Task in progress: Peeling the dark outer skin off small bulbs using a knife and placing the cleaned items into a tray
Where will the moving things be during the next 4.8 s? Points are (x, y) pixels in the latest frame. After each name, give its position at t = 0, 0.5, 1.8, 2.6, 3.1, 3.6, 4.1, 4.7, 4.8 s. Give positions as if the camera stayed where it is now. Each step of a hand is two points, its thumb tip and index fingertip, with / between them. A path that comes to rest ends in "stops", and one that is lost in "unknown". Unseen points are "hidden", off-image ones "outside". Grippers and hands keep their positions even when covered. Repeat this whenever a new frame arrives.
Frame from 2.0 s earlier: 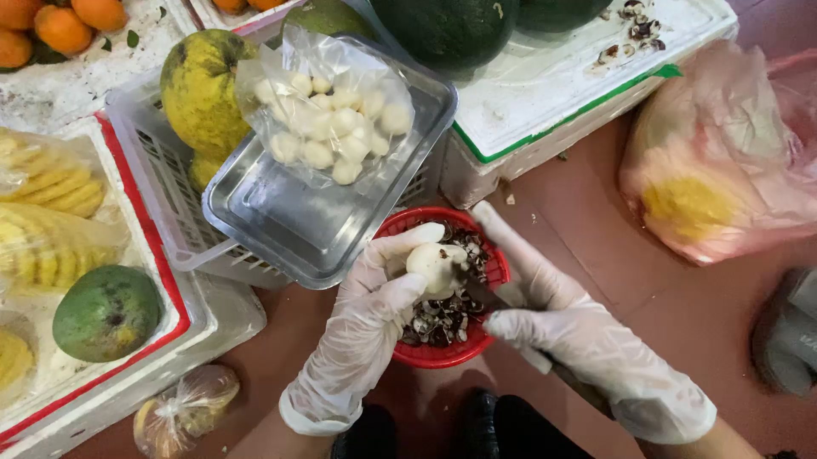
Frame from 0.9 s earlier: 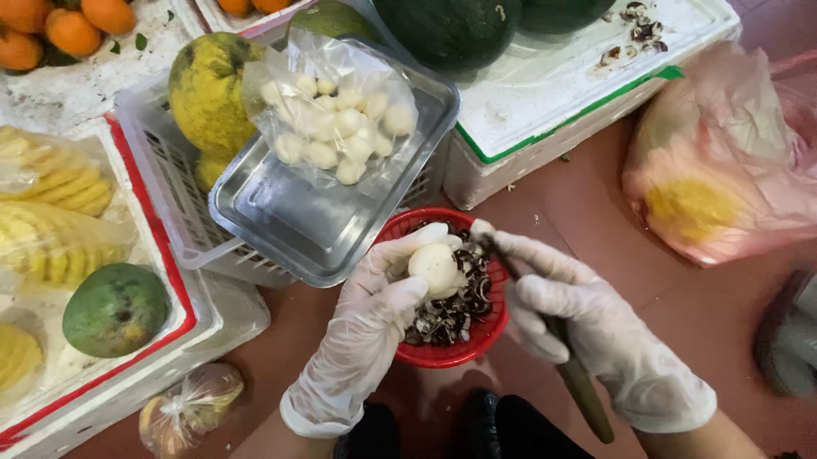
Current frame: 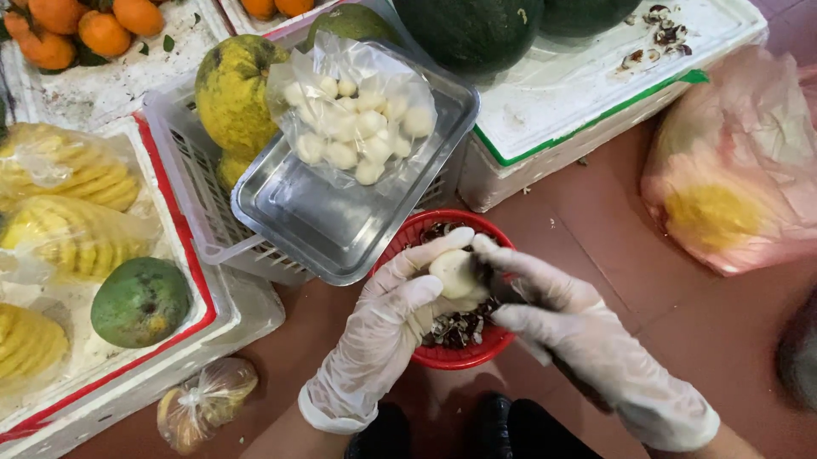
knife with dark blade and wooden handle: (539, 334) (541, 335) (540, 332) (568, 337) (532, 340) (535, 343) (541, 355) (563, 360) (565, 360)
peeled white water chestnut: (456, 273) (451, 269) (452, 273) (425, 267) (391, 242) hidden hidden (346, 84) (346, 84)
left hand: (439, 284)/(460, 238) (445, 286)/(450, 224) (455, 294)/(457, 248) (404, 267)/(439, 225) (359, 235)/(424, 225) (347, 119)/(361, 95) (311, 144)/(266, 59) (391, 329)/(388, 339) (389, 301)/(396, 305)
right hand: (492, 318)/(480, 246) (504, 338)/(495, 241) (497, 342)/(478, 279) (528, 289)/(500, 243) (493, 298)/(480, 272) (494, 301)/(480, 279) (492, 307)/(478, 269) (534, 297)/(509, 268) (535, 299)/(510, 272)

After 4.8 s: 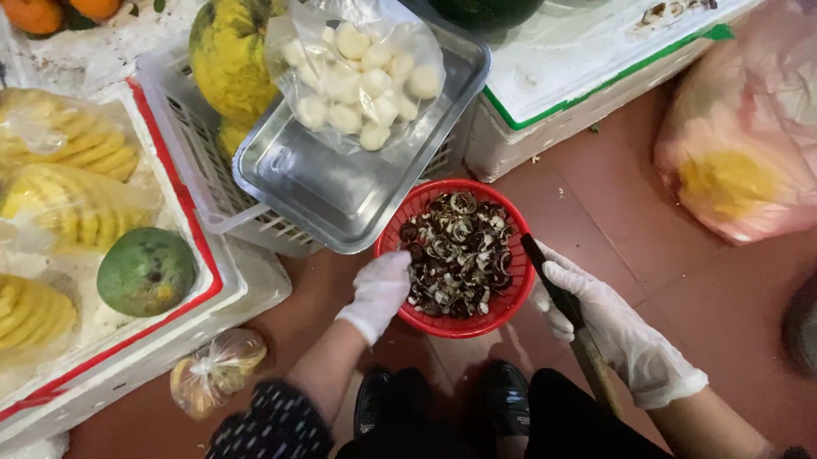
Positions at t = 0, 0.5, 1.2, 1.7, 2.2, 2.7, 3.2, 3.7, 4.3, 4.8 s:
knife with dark blade and wooden handle: (576, 326) (581, 333) (553, 355) outside (530, 391) (546, 360) (516, 354) (511, 341) (510, 332) (537, 344)
dark-skinned water chestnut: hidden hidden (399, 301) (410, 323) (415, 298) (415, 280) (413, 283) stops
left hand: (395, 272)/(402, 276) (412, 258)/(419, 250) (391, 304)/(400, 288) (370, 339)/(427, 277) (386, 307)/(424, 262) (388, 285)/(415, 242) (396, 297)/(421, 245) (402, 302)/(414, 259) (407, 308)/(409, 263) (392, 297)/(419, 254)
right hand: (546, 266)/(520, 240) (549, 282)/(530, 253) (519, 311)/(507, 271) outside/(440, 290) (468, 410)/(437, 292) (494, 319)/(471, 263) (461, 371)/(441, 272) (468, 361)/(447, 285) (462, 350)/(449, 287) (480, 342)/(457, 262)

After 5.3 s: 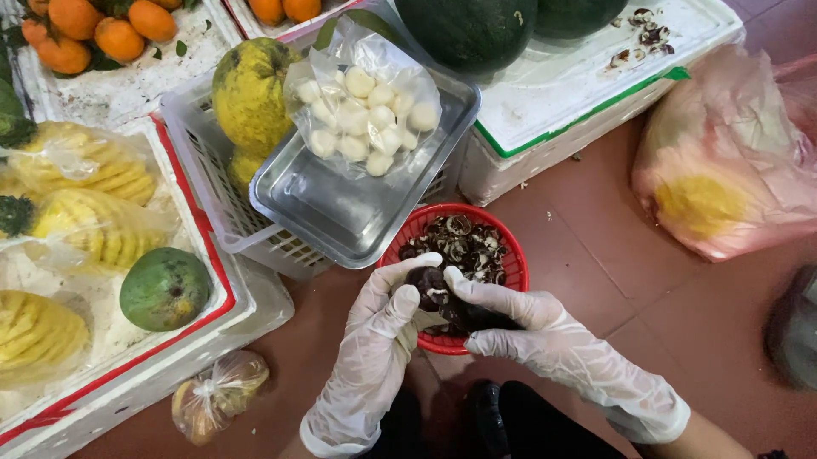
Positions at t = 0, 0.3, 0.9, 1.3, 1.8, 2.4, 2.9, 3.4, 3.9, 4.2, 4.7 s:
knife with dark blade and wooden handle: (513, 330) (512, 335) (521, 338) (548, 342) (519, 335) (514, 340) (516, 329) (548, 339) (517, 331) (519, 324) (517, 333)
left hand: (410, 290)/(425, 265) (410, 286)/(429, 271) (418, 288)/(444, 274) (422, 293)/(442, 258) (418, 284)/(440, 261) (420, 273)/(461, 277) (421, 285)/(446, 269) (401, 267)/(447, 251) (423, 285)/(447, 247) (424, 284)/(457, 251) (418, 270)/(459, 257)
right hand: (477, 346)/(459, 285) (472, 351)/(453, 267) (483, 341)/(463, 296) (504, 305)/(489, 287) (480, 352)/(457, 279) (479, 359)/(449, 289) (475, 342)/(455, 287) (507, 308)/(496, 286) (475, 344)/(454, 265) (480, 340)/(462, 278) (482, 352)/(461, 288)

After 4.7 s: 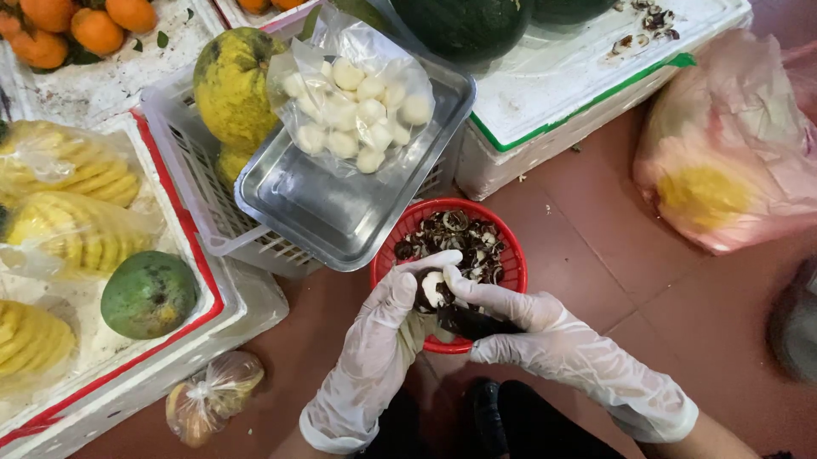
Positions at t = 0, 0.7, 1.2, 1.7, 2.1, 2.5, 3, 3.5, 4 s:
knife with dark blade and wooden handle: (513, 335) (511, 332) (515, 326) (513, 334) (515, 330) (516, 325) (551, 343) (517, 330) (519, 330)
left hand: (408, 274)/(453, 258) (410, 283)/(449, 262) (418, 291)/(441, 263) (415, 284)/(449, 260) (417, 288)/(447, 260) (421, 292)/(443, 260) (423, 289)/(451, 257) (411, 281)/(436, 259) (415, 282)/(443, 271)
right hand: (477, 354)/(456, 288) (470, 346)/(450, 291) (479, 342)/(460, 285) (477, 348)/(452, 278) (476, 345)/(452, 286) (474, 335)/(451, 280) (505, 305)/(467, 253) (477, 348)/(457, 279) (479, 349)/(460, 284)

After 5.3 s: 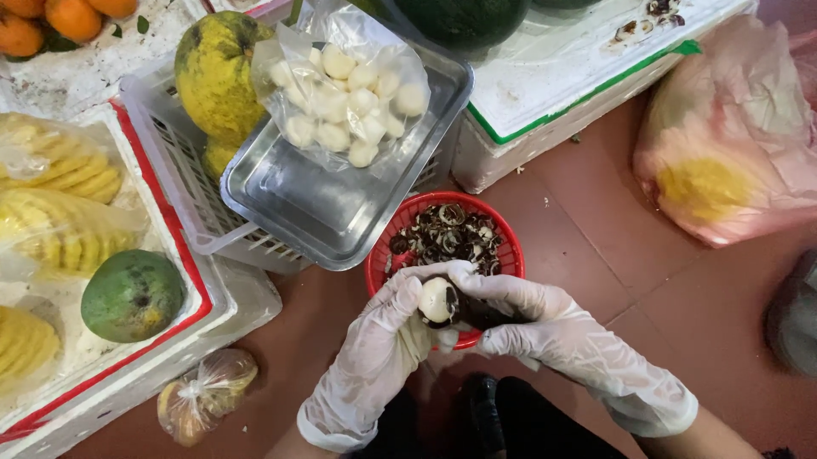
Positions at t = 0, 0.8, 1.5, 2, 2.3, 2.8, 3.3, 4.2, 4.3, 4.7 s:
knife with dark blade and wooden handle: (521, 326) (523, 324) (522, 331) (525, 328) (527, 336) (525, 326) (530, 328) (539, 332) (528, 326) (526, 323)
dark-skinned water chestnut: (437, 301) (441, 291) (437, 306) (439, 291) (441, 298) (444, 292) (446, 293) (428, 272) (432, 276) (442, 286)
left hand: (415, 282)/(455, 270) (434, 293)/(453, 258) (416, 286)/(460, 278) (418, 280)/(446, 257) (421, 278)/(457, 260) (424, 284)/(435, 261) (429, 280)/(451, 263) (435, 287)/(429, 225) (436, 289)/(436, 243) (445, 300)/(452, 257)
right hand: (484, 354)/(460, 280) (480, 339)/(465, 261) (488, 354)/(462, 287) (476, 345)/(460, 275) (481, 349)/(455, 263) (475, 335)/(463, 262) (483, 343)/(464, 260) (491, 316)/(475, 253) (482, 332)/(470, 249) (483, 337)/(465, 270)

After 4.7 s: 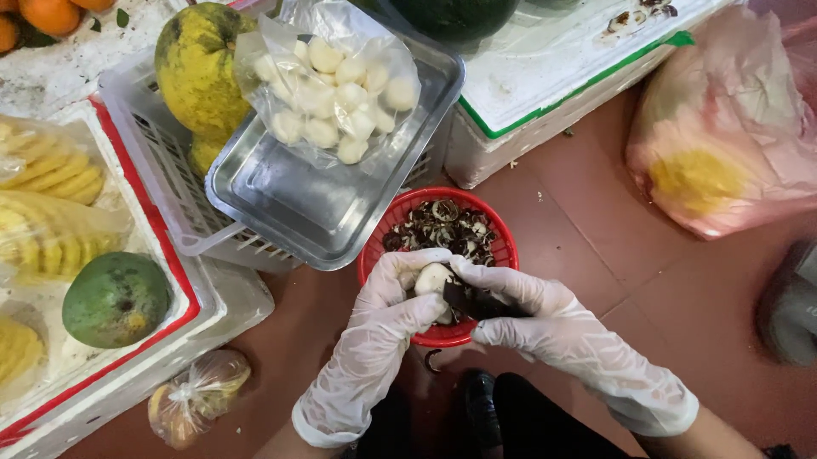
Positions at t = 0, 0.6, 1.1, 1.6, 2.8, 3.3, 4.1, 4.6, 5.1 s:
knife with dark blade and wooden handle: (521, 321) (524, 330) (525, 330) (525, 337) (525, 333) (522, 322) (523, 332) (527, 339) (538, 325)
dark-skinned water chestnut: (435, 286) (435, 290) (442, 300) (445, 299) (446, 291) (445, 287) (439, 294) (440, 297) (429, 275)
left hand: (439, 300)/(445, 255) (436, 309)/(449, 259) (435, 318)/(452, 264) (435, 314)/(457, 257) (453, 307)/(464, 249) (448, 301)/(457, 252) (451, 311)/(463, 258) (449, 320)/(465, 259) (430, 294)/(435, 243)
right hand: (478, 337)/(459, 268) (480, 348)/(459, 281) (483, 349)/(467, 289) (484, 339)/(460, 280) (481, 328)/(465, 277) (473, 338)/(462, 270) (480, 348)/(455, 277) (478, 340)/(458, 286) (506, 301)/(497, 215)

